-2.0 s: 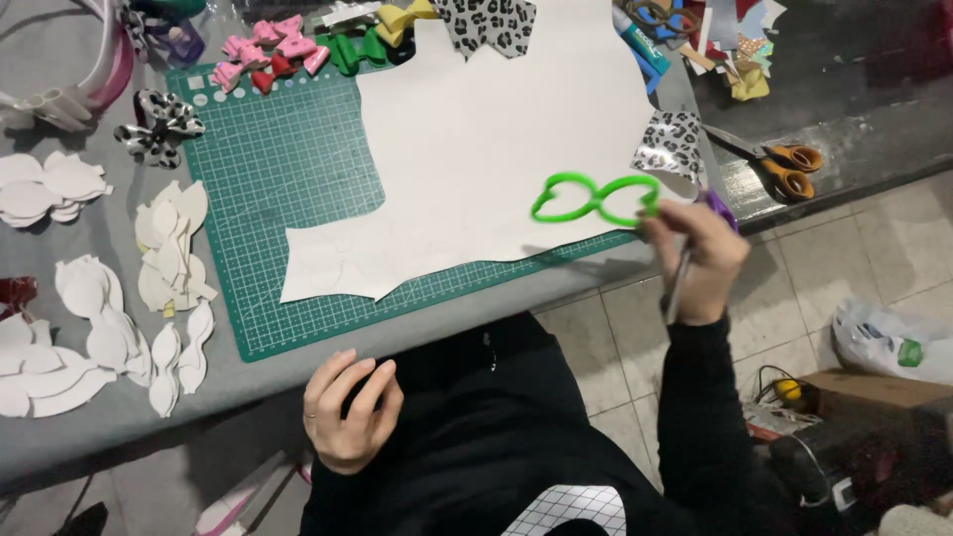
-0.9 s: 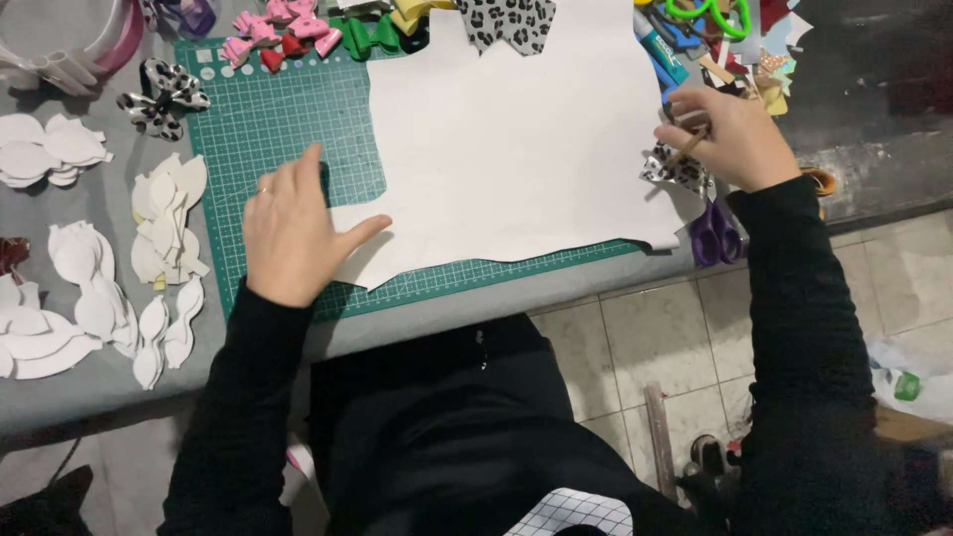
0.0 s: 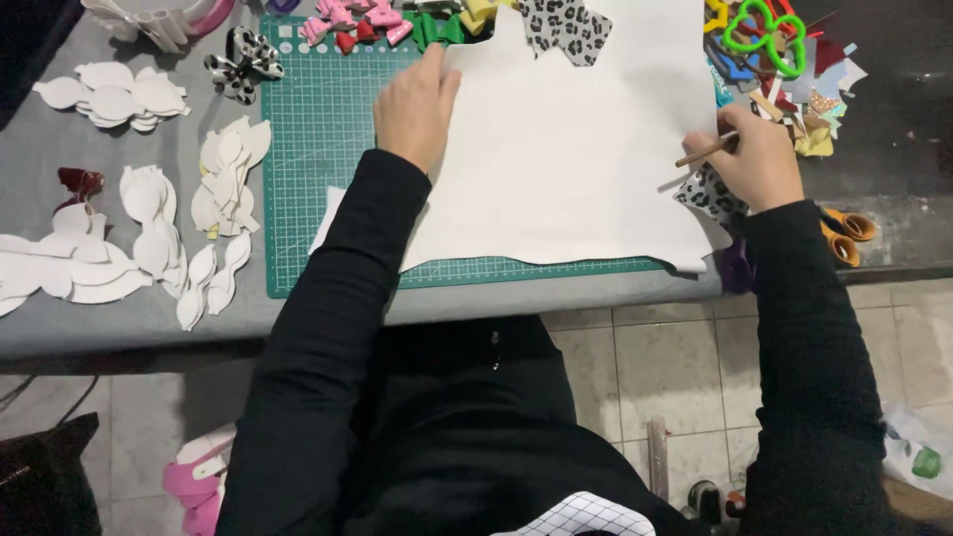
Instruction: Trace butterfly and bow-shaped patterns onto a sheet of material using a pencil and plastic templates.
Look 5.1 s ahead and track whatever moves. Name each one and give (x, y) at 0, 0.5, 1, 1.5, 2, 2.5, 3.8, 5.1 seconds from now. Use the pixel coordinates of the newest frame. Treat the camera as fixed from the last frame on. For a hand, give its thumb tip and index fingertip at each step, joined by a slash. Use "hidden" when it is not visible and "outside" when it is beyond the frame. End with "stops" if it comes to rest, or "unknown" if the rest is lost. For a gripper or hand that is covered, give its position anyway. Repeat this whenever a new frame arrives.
large white sheet with leopard-print reverse: (563, 152) (478, 139) (461, 149) (462, 150) (465, 146) stops
brown pencil: (706, 150) (635, 130) (661, 143) (765, 202) (672, 317) (733, 197) (861, 116) (602, 234)
blue plastic bow template: hidden hidden hidden hidden hidden hidden (790, 75) (486, 244)
left hand: (457, 75)/(438, 55) (346, 57)/(329, 32) (347, 74)/(325, 54) (339, 73)/(321, 56) (332, 73)/(318, 59) (572, 291)/(579, 200) (382, 265)/(358, 216) (460, 284)/(429, 224)
right hand: (686, 138)/(719, 130) (617, 114)/(648, 108) (640, 129)/(652, 121) (740, 161)/(742, 161) (631, 285)/(629, 279) (718, 161)/(723, 156) (819, 93)/(805, 96) (555, 252)/(552, 217)

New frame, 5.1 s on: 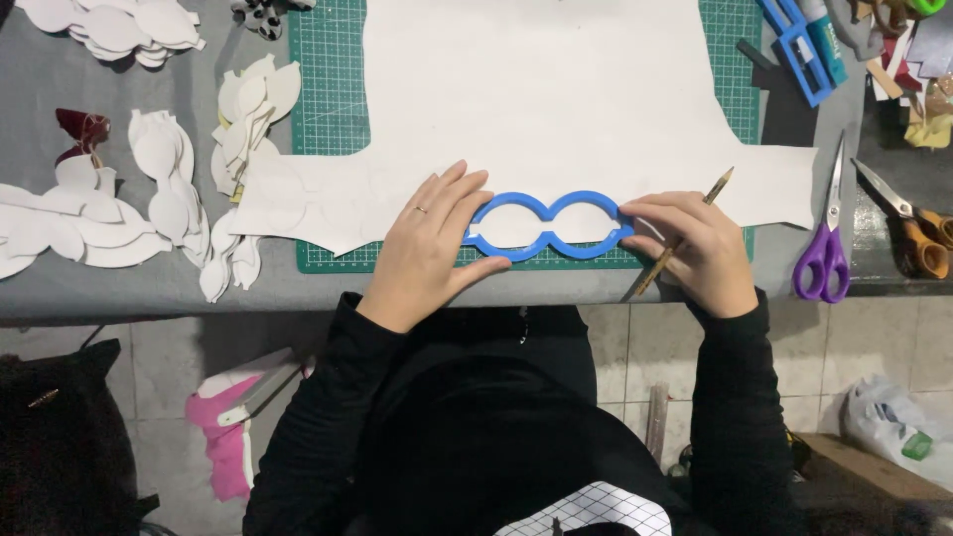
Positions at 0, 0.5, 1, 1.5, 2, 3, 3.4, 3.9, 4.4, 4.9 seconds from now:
brown pencil: (683, 234) (674, 235) (676, 233) (675, 231) (674, 228) (677, 226) (635, 225) (553, 224) (541, 222) (555, 210)
left hand: (512, 269)/(485, 196) (498, 279)/(468, 183) (499, 267)/(474, 198) (501, 263)/(480, 198) (505, 261)/(483, 195) (515, 258)/(506, 194) stops
right hand: (622, 245)/(627, 205) (620, 242)/(623, 203) (620, 242)/(623, 204) (621, 240)/(625, 203) (618, 238)/(622, 199) (619, 232)/(619, 199) (587, 208)/(592, 196) (503, 214)/(526, 211) (491, 217)/(512, 210) (499, 212)/(525, 209)

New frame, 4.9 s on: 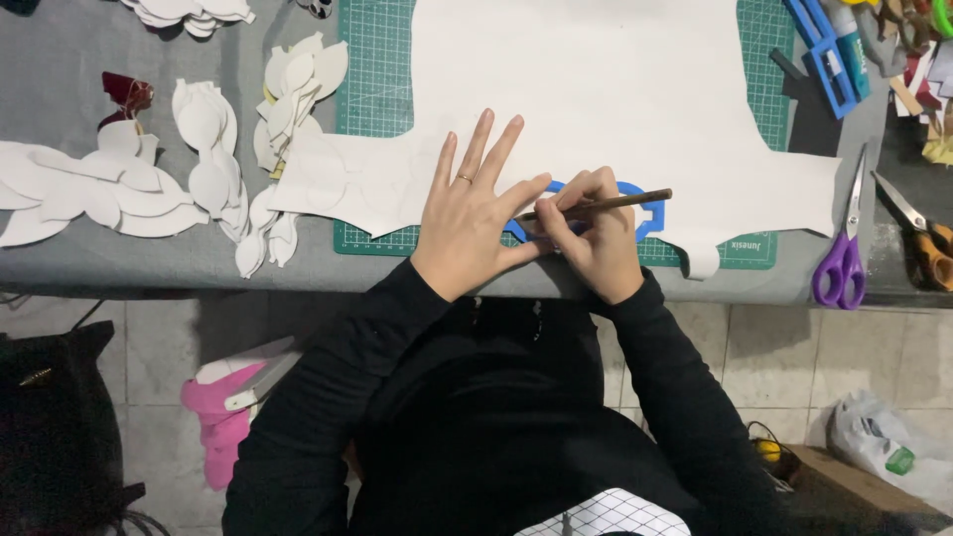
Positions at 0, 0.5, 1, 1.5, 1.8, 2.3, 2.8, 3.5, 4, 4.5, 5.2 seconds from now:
brown pencil: (599, 205) (625, 158) (645, 151) (618, 198) (601, 197) (624, 222) (653, 242) (680, 225) (684, 224) (670, 208) (688, 216)
left hand: (549, 247)/(545, 187) (551, 251)/(548, 187) (550, 251)/(546, 189) (550, 251)/(549, 187) (547, 253)/(548, 187) (552, 253)/(547, 189) (550, 254)/(546, 191) (548, 251)/(546, 183) (605, 249)/(607, 188) stops
right hand: (542, 205)/(569, 203) (580, 193)/(602, 182) (596, 182)/(618, 172) (566, 199)/(595, 191) (551, 199)/(577, 193) (571, 205)/(596, 203) (599, 215)/(627, 218) (626, 237)/(647, 189) (632, 233)/(650, 188) (626, 203)/(658, 194) (643, 199)/(672, 198)

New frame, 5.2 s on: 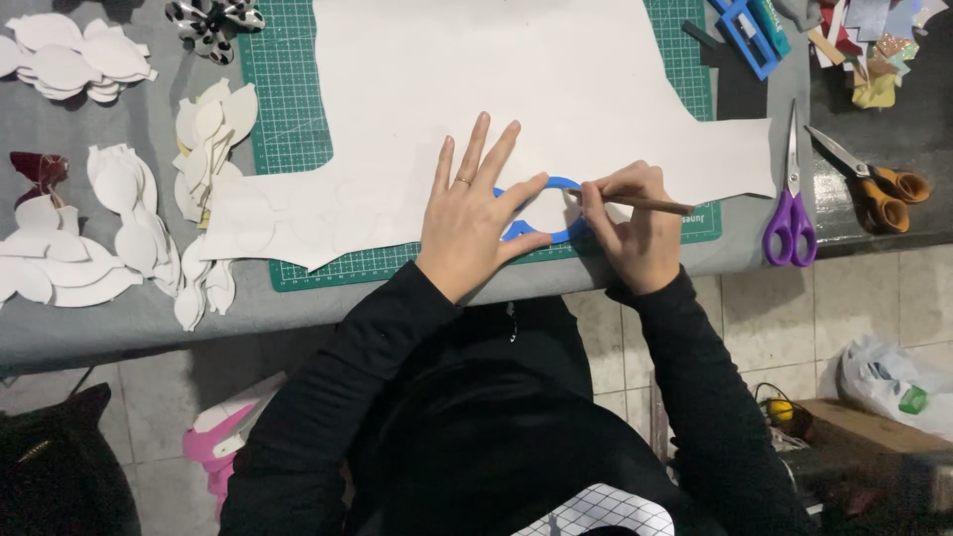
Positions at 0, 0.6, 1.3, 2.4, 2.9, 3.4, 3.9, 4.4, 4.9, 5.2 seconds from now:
brown pencil: (628, 199) (646, 204) (603, 202) (665, 137) (701, 244) (715, 269) (766, 254) (757, 202) (762, 188) (759, 185)
blue plastic bow template: (515, 213) (517, 215) (515, 214) (518, 215) (521, 218) (593, 206) (653, 203) stops
left hand: (553, 248)/(544, 187) (550, 249)/(542, 189) (549, 251)/(543, 188) (550, 250)/(542, 186) (516, 265)/(494, 179) (573, 242)/(552, 161) (631, 237)/(634, 156) (500, 230)/(473, 134) (506, 233)/(487, 151) (620, 248)/(604, 172)
right hand: (582, 189)/(609, 184) (607, 194)/(633, 192) (564, 203)/(588, 195) (636, 162)/(644, 152) (727, 243)/(715, 228) (667, 248)/(681, 230) (698, 244)/(710, 221) (685, 241)/(698, 173) (695, 229)/(706, 166) (692, 230)/(696, 167)

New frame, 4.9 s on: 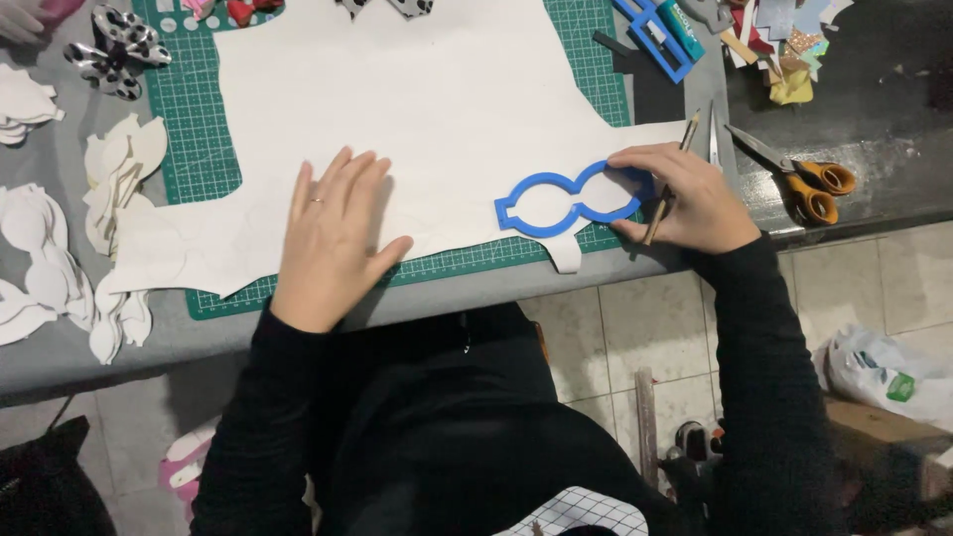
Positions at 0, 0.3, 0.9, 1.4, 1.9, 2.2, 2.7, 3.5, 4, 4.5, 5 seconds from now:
brown pencil: (670, 180) (667, 177) (667, 177) (690, 177) (683, 176) (686, 200) (611, 174) (572, 200) (578, 186) (599, 141) (619, 132)
left hand: (424, 242)/(392, 163) (540, 249)/(515, 176) (536, 238)/(514, 179) (536, 237)/(514, 178) (536, 240)/(530, 177) (533, 242)/(532, 179) (533, 244)/(532, 182) (525, 241)/(533, 180) (530, 245)/(534, 181) stops
right hand: (614, 226)/(614, 163) (610, 226)/(605, 164) (612, 223)/(607, 157) (637, 205)/(631, 157) (631, 207)/(621, 167) (645, 185)/(633, 160) (569, 189)/(588, 176) (527, 207)/(545, 197) (539, 197)/(557, 189) (568, 177)/(583, 163) (584, 164)/(600, 153)

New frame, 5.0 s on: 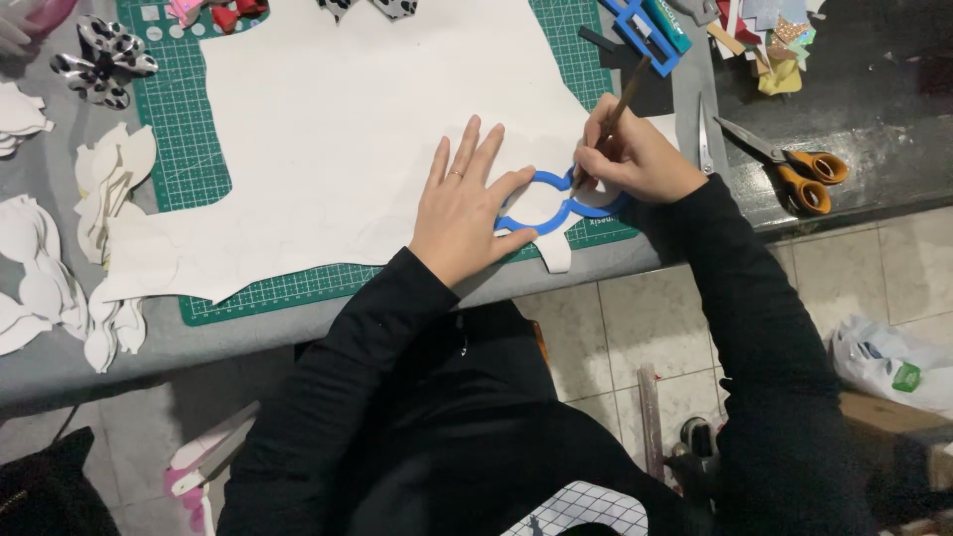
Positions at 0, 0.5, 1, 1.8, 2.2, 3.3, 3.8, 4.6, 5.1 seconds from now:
brown pencil: (612, 122) (592, 178) (579, 186) (631, 200) (649, 186) (671, 202) (656, 169) (685, 171) (712, 163)
left hand: (532, 239)/(530, 178) (532, 241)/(530, 178) (532, 241)/(530, 178) (533, 241)/(529, 179) (531, 240)/(529, 178) (593, 214)/(594, 159) stops
right hand: (579, 156)/(595, 144) (548, 185)/(569, 175) (537, 195)/(554, 183) (584, 188)/(602, 181) (610, 173)/(631, 167) (630, 185)/(633, 150) (612, 168)/(640, 158) (639, 162)/(661, 160) (655, 157)/(678, 156)

